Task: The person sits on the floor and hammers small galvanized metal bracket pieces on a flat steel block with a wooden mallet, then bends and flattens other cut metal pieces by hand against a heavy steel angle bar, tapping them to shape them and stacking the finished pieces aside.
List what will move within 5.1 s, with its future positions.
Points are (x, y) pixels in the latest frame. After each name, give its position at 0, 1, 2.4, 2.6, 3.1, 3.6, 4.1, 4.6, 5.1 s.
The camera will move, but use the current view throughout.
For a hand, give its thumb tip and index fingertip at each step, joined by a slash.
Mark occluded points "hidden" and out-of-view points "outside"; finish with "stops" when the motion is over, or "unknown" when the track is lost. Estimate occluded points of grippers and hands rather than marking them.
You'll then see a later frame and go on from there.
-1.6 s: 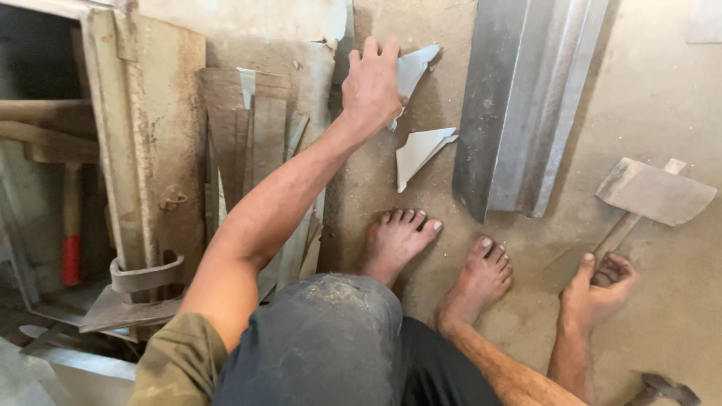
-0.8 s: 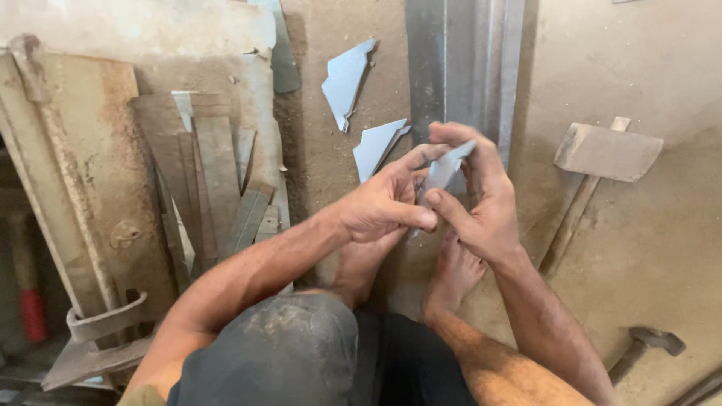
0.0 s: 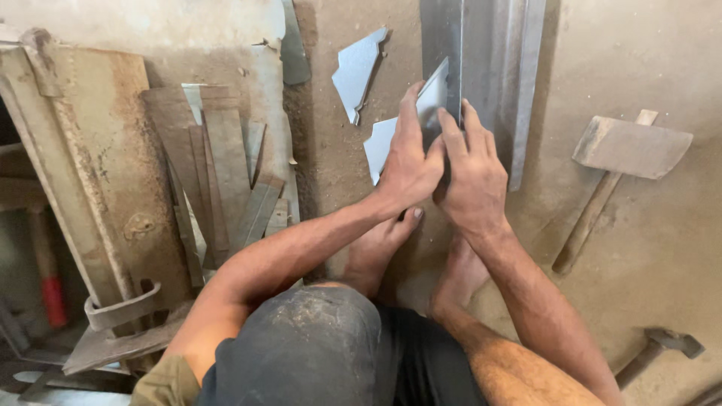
wooden mallet: (623, 161) (623, 161) (560, 121) (636, 132) (693, 223) outside (580, 101) (625, 100) (667, 100)
triangular galvanized metal bracket: (432, 99) (427, 103) (458, 86) (456, 85) (460, 86) (460, 86) (460, 85) (458, 87) (451, 78)
left hand: (441, 127)/(417, 77) (418, 122)/(419, 70) (450, 102)/(448, 49) (448, 103)/(449, 48) (454, 102)/(452, 50) (453, 104)/(453, 54) (453, 102)/(452, 53) (450, 102)/(449, 56) (451, 95)/(447, 68)
right hand: (437, 165)/(447, 112) (435, 161)/(449, 118) (544, 217)/(548, 221) (557, 215)/(542, 212) outside (693, 261)/(632, 238) (571, 201)/(554, 216) outside/(657, 248) (597, 232)/(573, 238)

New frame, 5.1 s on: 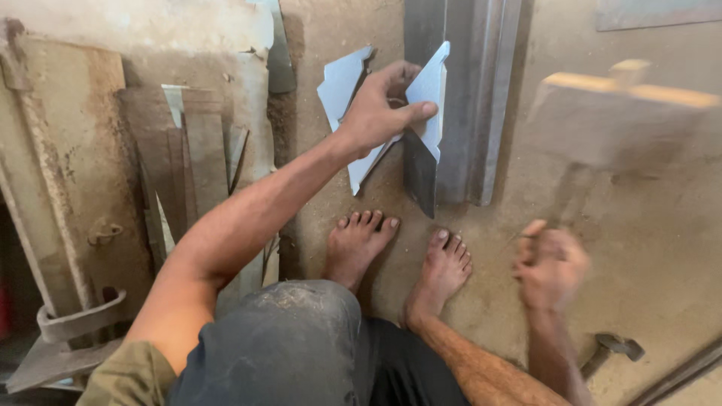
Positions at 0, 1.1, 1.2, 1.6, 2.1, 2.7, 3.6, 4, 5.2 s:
wooden mallet: (615, 130) (538, 122) (680, 132) (674, 215) (648, 152) (624, 92) (637, 245) (541, 117) (629, 117)
left hand: (428, 113)/(425, 87) (435, 117)/(426, 101) (432, 117)/(423, 101) (434, 119)/(425, 103) (437, 136)/(418, 85) (440, 130)/(423, 76) (441, 135)/(422, 76) (436, 129)/(421, 77) (440, 134)/(425, 81)
right hand: (556, 246)/(535, 251) (558, 226)/(530, 234) (565, 231)/(527, 236) (566, 207)/(523, 213) outside/(668, 316) (572, 204)/(531, 219) (555, 248)/(520, 242) (516, 221)/(496, 237) (572, 211)/(541, 229)

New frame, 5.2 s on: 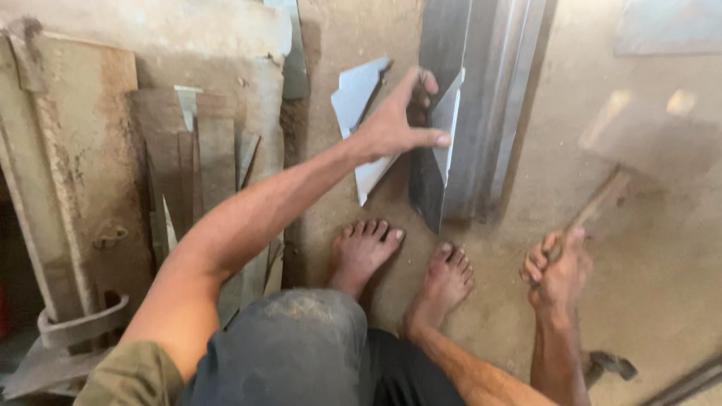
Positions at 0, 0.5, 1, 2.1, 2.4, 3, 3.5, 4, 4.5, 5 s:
wooden mallet: (643, 147) (597, 191) (595, 190) (594, 194) (594, 194) (594, 194) (594, 194) (594, 194) (594, 194) (596, 188)
triangular galvanized metal bracket: (448, 122) (391, 158) (371, 179) stops
triangular galvanized metal bracket: (355, 92) (355, 92) (368, 77) (361, 84) (442, 187) (424, 164) (422, 138) (422, 133) (407, 97) (438, 119)
left hand: (448, 146)/(436, 92) (374, 174)/(381, 133) (362, 107)/(349, 61) (362, 94)/(348, 62) (418, 217)/(446, 156) (426, 188)/(417, 131) (411, 154)/(407, 108) (412, 143)/(416, 100) (397, 108)/(395, 62) (428, 124)/(428, 78)
right hand: (573, 227)/(541, 243) (538, 254)/(561, 254) (539, 245)/(560, 248) (557, 249)/(588, 246) (466, 221)/(505, 178) (449, 200)/(504, 144) (419, 188)/(433, 145) (416, 183)/(428, 144) (533, 235)/(578, 218) (511, 268)/(519, 255)

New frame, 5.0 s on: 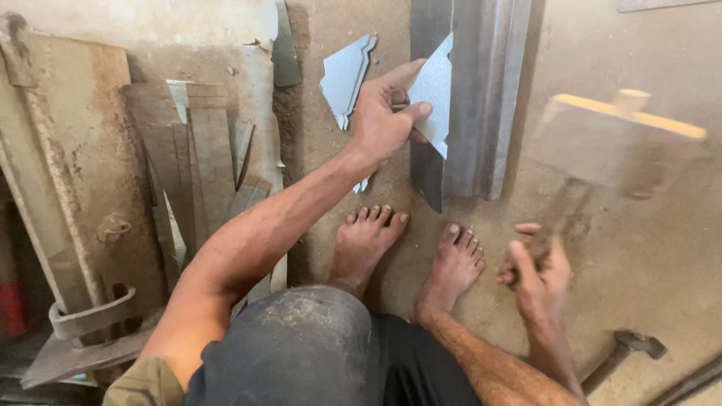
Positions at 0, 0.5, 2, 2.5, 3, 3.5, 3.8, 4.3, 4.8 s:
wooden mallet: (607, 156) hidden hidden (703, 292) (592, 100) (641, 105) (679, 109) (710, 297) (657, 81)
left hand: (427, 106)/(424, 58) (433, 106)/(433, 57) (441, 108)/(441, 64) (441, 105)/(439, 65) (439, 105)/(442, 68) (441, 110)/(438, 88) (440, 111)/(434, 92) (438, 116)/(433, 99) (442, 114)/(431, 99)
right hand: (524, 249)/(531, 235) (711, 326)/(657, 309) (618, 287)/(631, 280) (597, 239)/(567, 243) (544, 195)/(532, 219) outside/(704, 324) (584, 213)/(547, 219) (668, 285)/(599, 255) (573, 195)/(542, 209)

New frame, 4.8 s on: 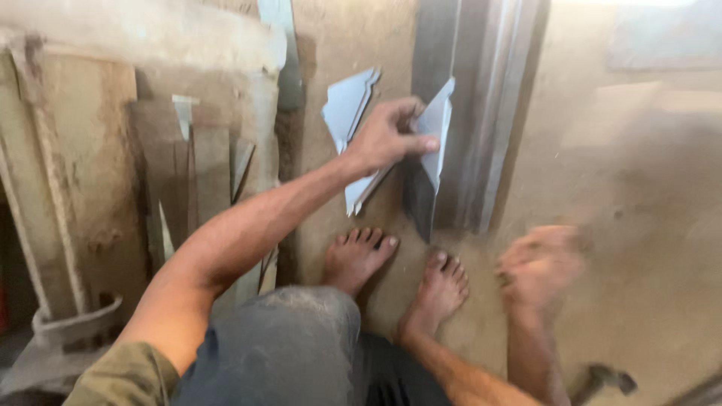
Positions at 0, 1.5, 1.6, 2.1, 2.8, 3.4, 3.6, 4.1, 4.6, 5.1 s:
wooden mallet: (637, 141) (594, 140) (690, 157) (685, 286) (654, 274) (666, 257) (536, 140) (620, 161) (585, 199) (583, 200)
triangular galvanized metal bracket: (435, 132) (434, 134) (435, 135) (434, 130) (432, 131) (436, 128) (431, 128) (425, 135) (371, 168) (350, 186)
triangular galvanized metal bracket: (346, 105) (346, 105) (346, 105) (346, 105) (346, 105) (346, 105) (346, 105) (346, 105) (346, 105) (360, 89)
left hand: (438, 143)/(429, 127) (441, 150)/(424, 104) (438, 149)/(426, 106) (441, 149)/(423, 105) (442, 147)/(425, 101) (442, 144)/(425, 104) (437, 145)/(422, 105) (443, 146)/(428, 105) (371, 179)/(367, 133) (358, 115)/(346, 71)
right hand: (557, 232)/(528, 242) (526, 227)/(519, 233) (615, 265)/(582, 258) (641, 288)/(595, 266) (583, 279)/(549, 265) (592, 287)/(534, 270) (557, 241)/(515, 250) (558, 239)/(530, 255) (533, 263)/(550, 268) (534, 258)/(551, 263)

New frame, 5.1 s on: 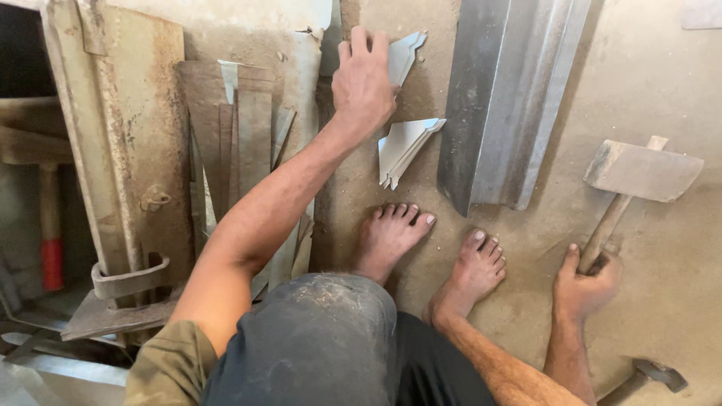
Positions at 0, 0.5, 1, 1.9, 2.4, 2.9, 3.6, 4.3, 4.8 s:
wooden mallet: (635, 183) (635, 183) (635, 183) (635, 183) (639, 184) outside outside outside (712, 119)
triangular galvanized metal bracket: (400, 58) (415, 75) (457, 112) (443, 106) (462, 88) (479, 93) stops
left hand: (393, 92)/(382, 44) (420, 91)/(402, 52) (444, 128)/(448, 82) (431, 113)/(431, 63) (447, 107)/(450, 57) (468, 111)/(475, 57) (473, 108)/(475, 59) (472, 111)/(474, 66) (473, 108)/(480, 64)
right hand: (573, 247)/(591, 253) (584, 230)/(623, 230) (445, 167)/(466, 121) (478, 177)/(506, 142) (566, 272)/(580, 268) (623, 320)/(626, 298) (672, 278)/(631, 261) (585, 256)/(603, 255) (591, 237)/(593, 239)

